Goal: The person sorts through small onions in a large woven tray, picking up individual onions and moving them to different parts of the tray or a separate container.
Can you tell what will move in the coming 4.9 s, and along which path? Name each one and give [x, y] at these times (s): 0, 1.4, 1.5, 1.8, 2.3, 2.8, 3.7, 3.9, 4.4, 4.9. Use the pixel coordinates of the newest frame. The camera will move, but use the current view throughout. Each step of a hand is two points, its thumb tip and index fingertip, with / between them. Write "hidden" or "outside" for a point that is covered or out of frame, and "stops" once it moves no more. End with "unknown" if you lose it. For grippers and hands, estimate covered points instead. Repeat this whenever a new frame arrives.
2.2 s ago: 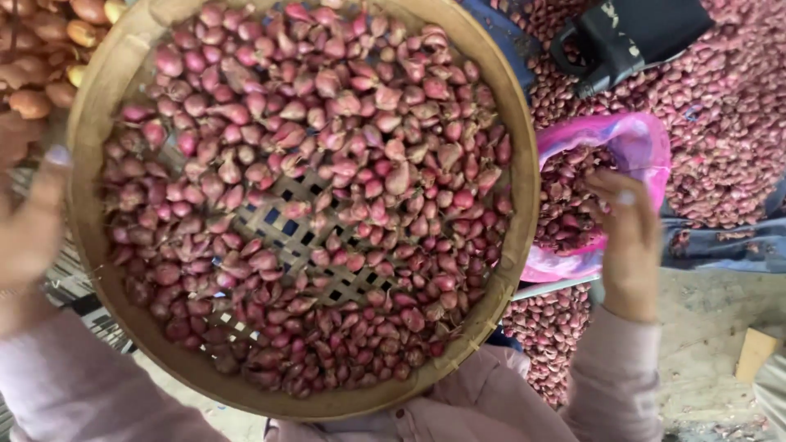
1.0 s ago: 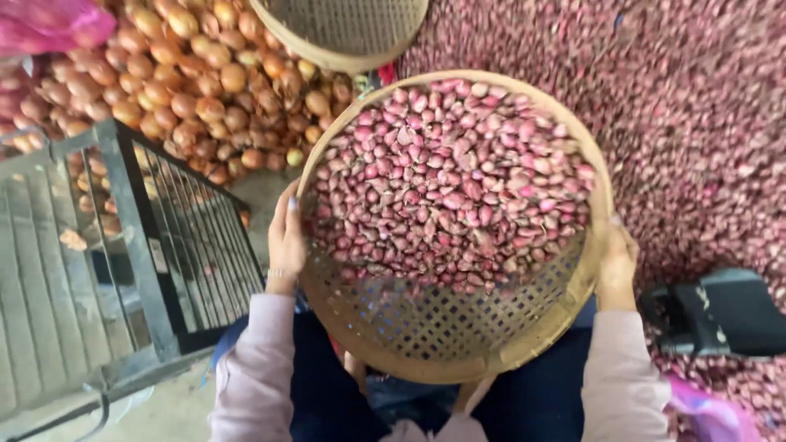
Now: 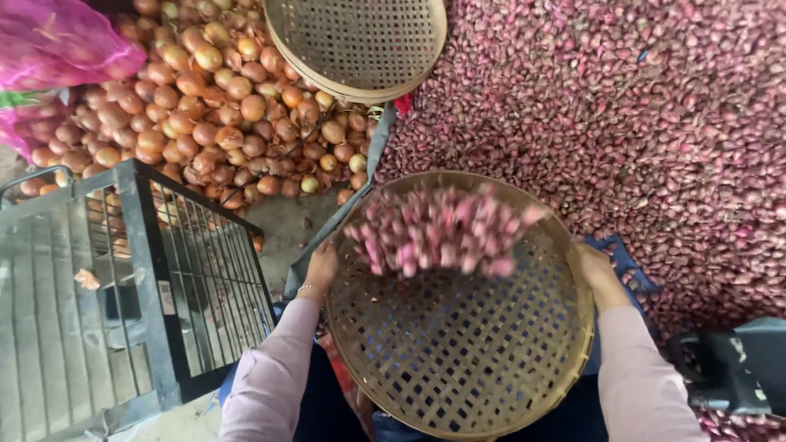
large round woven bamboo tray of shallots: [459, 304] [455, 289] [453, 283] [476, 218] [481, 280] [510, 280] [507, 415] [513, 412] stops
handful of small red shallots: hidden hidden hidden hidden hidden hidden hidden hidden [638, 391] [694, 397]
left hand: [336, 234]/[339, 230] [315, 220]/[316, 221] [315, 218]/[315, 218] [299, 215]/[303, 198] [346, 223]/[349, 219] [233, 328]/[247, 271] [349, 375]/[340, 334] [442, 374]/[462, 354] [488, 374]/[509, 373] [434, 309]/[457, 299]
right hand: [570, 245]/[566, 242] [568, 228]/[568, 221] [565, 224]/[562, 217] [645, 211]/[638, 207] [600, 229]/[597, 225] outside/[767, 304] outside/[563, 441] outside [616, 396]/[611, 364] [676, 403]/[666, 384]

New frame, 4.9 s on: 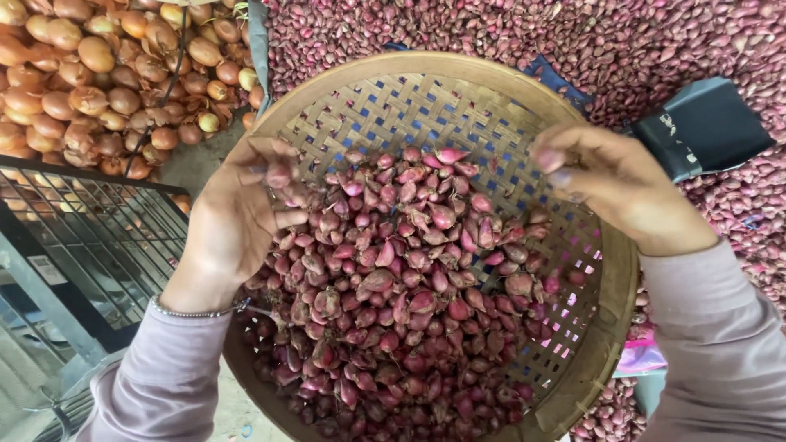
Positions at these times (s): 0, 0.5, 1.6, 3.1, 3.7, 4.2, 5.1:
handful of small red shallots: [562, 166] [523, 188] hidden hidden hidden hidden hidden
left hand: [264, 174]/[290, 155] [323, 171]/[336, 157] [400, 189]/[421, 173] [272, 323]/[247, 303] [285, 335]/[291, 318] [230, 318]/[228, 319] [254, 379]/[239, 370]
right hand: [550, 181]/[535, 165] [523, 187]/[505, 199] [499, 224]/[486, 189] [325, 325]/[321, 328] [390, 229]/[392, 199] [421, 221]/[426, 200] [379, 287]/[364, 277]

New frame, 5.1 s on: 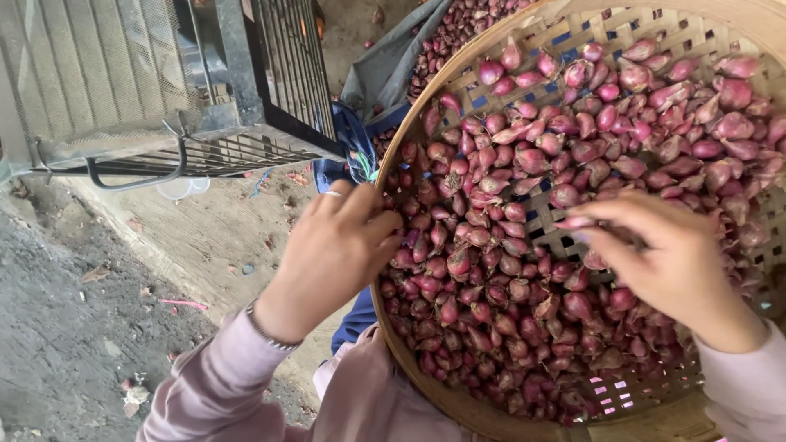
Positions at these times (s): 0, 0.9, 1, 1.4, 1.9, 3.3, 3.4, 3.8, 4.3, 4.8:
handful of small red shallots: hidden hidden hidden hidden hidden [478, 213] [559, 184] [520, 207] [482, 229] [627, 363]
left hand: [398, 242]/[393, 225] [388, 236]/[401, 241] [412, 258]/[415, 251] [419, 236]/[426, 237] [410, 219]/[411, 224] [414, 240]/[416, 239] [412, 231]/[420, 239] [434, 268]/[438, 238] [377, 188]/[374, 237] [677, 412]/[669, 423]
right hand: [584, 238]/[577, 221] [556, 180]/[571, 194] [592, 160]/[611, 162] [498, 299]/[506, 295] [472, 254]/[469, 254] [466, 221]/[453, 206] [530, 203]/[508, 192] [462, 214]/[450, 203] [457, 245]/[451, 238] [632, 318]/[580, 319]

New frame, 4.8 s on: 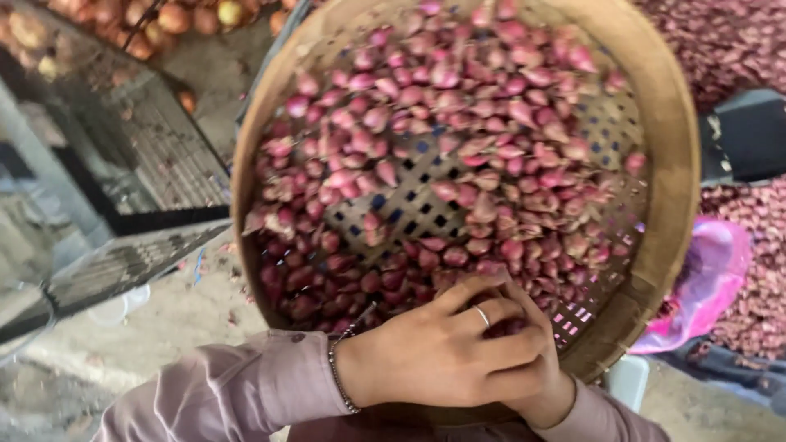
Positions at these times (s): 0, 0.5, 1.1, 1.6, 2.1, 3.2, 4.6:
handful of small red shallots: [504, 317] [768, 322] hidden hidden hidden hidden hidden
handful of small red shallots: hidden hidden hidden hidden [624, 139] [579, 220] outside
left hand: [533, 353]/[541, 362] [512, 244]/[538, 215] [457, 162]/[478, 137] [414, 141]/[445, 128] [410, 325]/[419, 324] [405, 326]/[421, 310] [395, 316]/[419, 277]
right hand: [510, 267]/[466, 288] [782, 296]/[763, 299] [636, 261]/[650, 251] [477, 273]/[448, 266] [587, 120]/[587, 111] [535, 219]/[557, 210] outside

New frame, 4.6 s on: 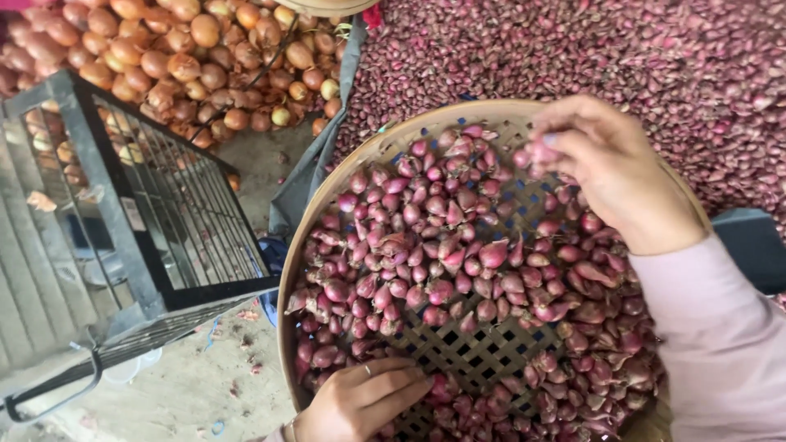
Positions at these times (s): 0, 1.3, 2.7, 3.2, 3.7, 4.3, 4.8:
handful of small red shallots: [540, 152] [518, 291] hidden hidden hidden hidden hidden
left hand: [406, 424]/[429, 384] [274, 303]/[271, 279] [370, 289]/[409, 263] [453, 289]/[491, 267] [538, 237]/[560, 236] [529, 232]/[544, 217] [681, 355]/[759, 308]
right hand: [541, 142]/[529, 136] [530, 312]/[494, 259] [450, 324]/[450, 296] [731, 390]/[744, 370] [720, 368]/[727, 351] [591, 306]/[590, 282] [755, 383]/[696, 378]

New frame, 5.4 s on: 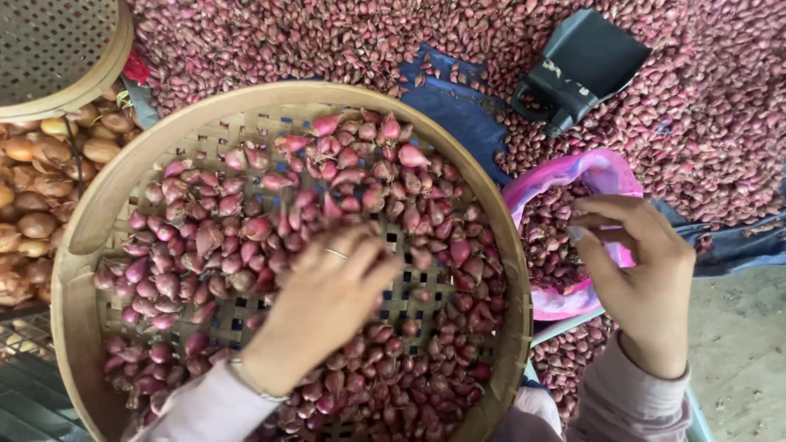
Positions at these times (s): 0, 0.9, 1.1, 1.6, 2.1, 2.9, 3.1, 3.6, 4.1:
large round woven bamboo tray of shallots: [292, 302] [292, 302] [292, 302] [292, 302] [292, 302] [311, 298] [286, 305] [267, 310] [267, 310]
left hand: [373, 292]/[400, 262] [251, 313]/[259, 291] [253, 318]/[260, 290] [269, 311]/[273, 283] [243, 327]/[240, 295] outside/[130, 405] outside/[136, 396] [149, 424]/[119, 413] [165, 394]/[142, 393]
right hand: [576, 229]/[574, 208] [496, 266]/[501, 256] [502, 261]/[503, 260] [496, 275]/[493, 257] [504, 263]/[513, 260] [281, 331]/[269, 321] outside [317, 255]/[301, 241] outside

